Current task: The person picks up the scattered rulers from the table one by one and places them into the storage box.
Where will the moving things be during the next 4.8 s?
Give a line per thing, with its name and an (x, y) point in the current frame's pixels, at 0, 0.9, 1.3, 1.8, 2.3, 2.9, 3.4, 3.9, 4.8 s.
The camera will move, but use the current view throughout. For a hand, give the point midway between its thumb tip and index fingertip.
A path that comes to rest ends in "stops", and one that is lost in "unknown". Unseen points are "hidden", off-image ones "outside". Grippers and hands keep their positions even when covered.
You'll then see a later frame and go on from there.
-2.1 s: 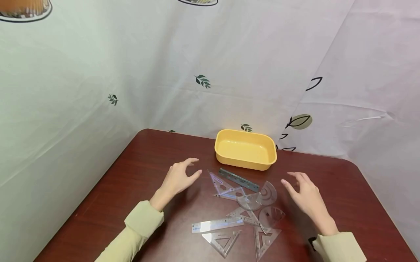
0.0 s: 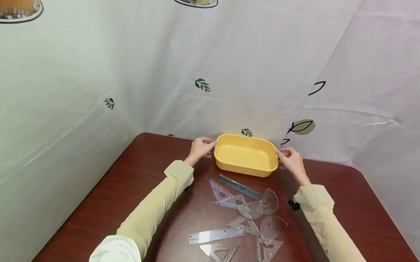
left hand: (212, 142) (215, 147) (215, 149) stops
right hand: (277, 151) (275, 156) (276, 159) (276, 161) (276, 161) (281, 168) (267, 187) (248, 219) (229, 250)

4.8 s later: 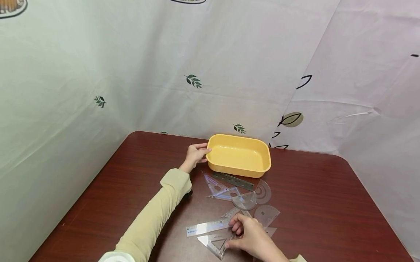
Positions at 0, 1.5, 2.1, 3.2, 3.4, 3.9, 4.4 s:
clear triangular set square: (217, 242) (216, 246) (216, 246) (217, 246) (216, 240) (220, 222) (224, 205)
right hand: (224, 241) (221, 253) (221, 253) (223, 246) (223, 241) (226, 221) (229, 206)

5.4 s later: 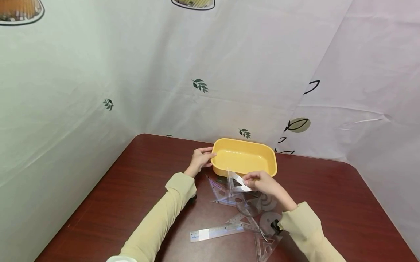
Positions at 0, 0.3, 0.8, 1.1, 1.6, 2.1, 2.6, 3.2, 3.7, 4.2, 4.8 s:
clear triangular set square: (237, 185) (237, 178) (238, 169) (239, 166) (240, 165) (239, 166) stops
right hand: (241, 185) (241, 179) (243, 170) (244, 166) (243, 164) (242, 169) (243, 172) (244, 168) (245, 164) (246, 162) (247, 170)

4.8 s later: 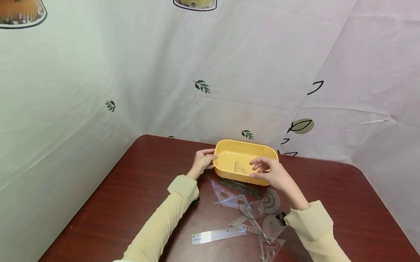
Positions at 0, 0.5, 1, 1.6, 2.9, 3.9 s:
right hand: (249, 172) (252, 186) (257, 206) (260, 234) (263, 253) (269, 234)

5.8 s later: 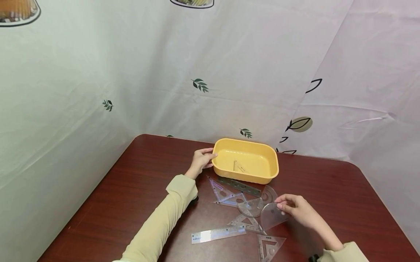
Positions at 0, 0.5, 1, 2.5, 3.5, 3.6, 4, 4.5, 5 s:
clear semicircular protractor: (272, 215) (266, 198) (259, 185) (242, 166) (238, 169) stops
right hand: (274, 208) (271, 192) (263, 177) (246, 162) (243, 170) (243, 170) (243, 166) (241, 162) (243, 159)

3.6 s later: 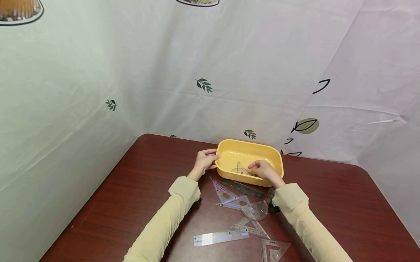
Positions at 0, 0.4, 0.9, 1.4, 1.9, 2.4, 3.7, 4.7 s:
right hand: (246, 172) (247, 167) (245, 164) (246, 161) (251, 164) (256, 174) (253, 195) (254, 201)

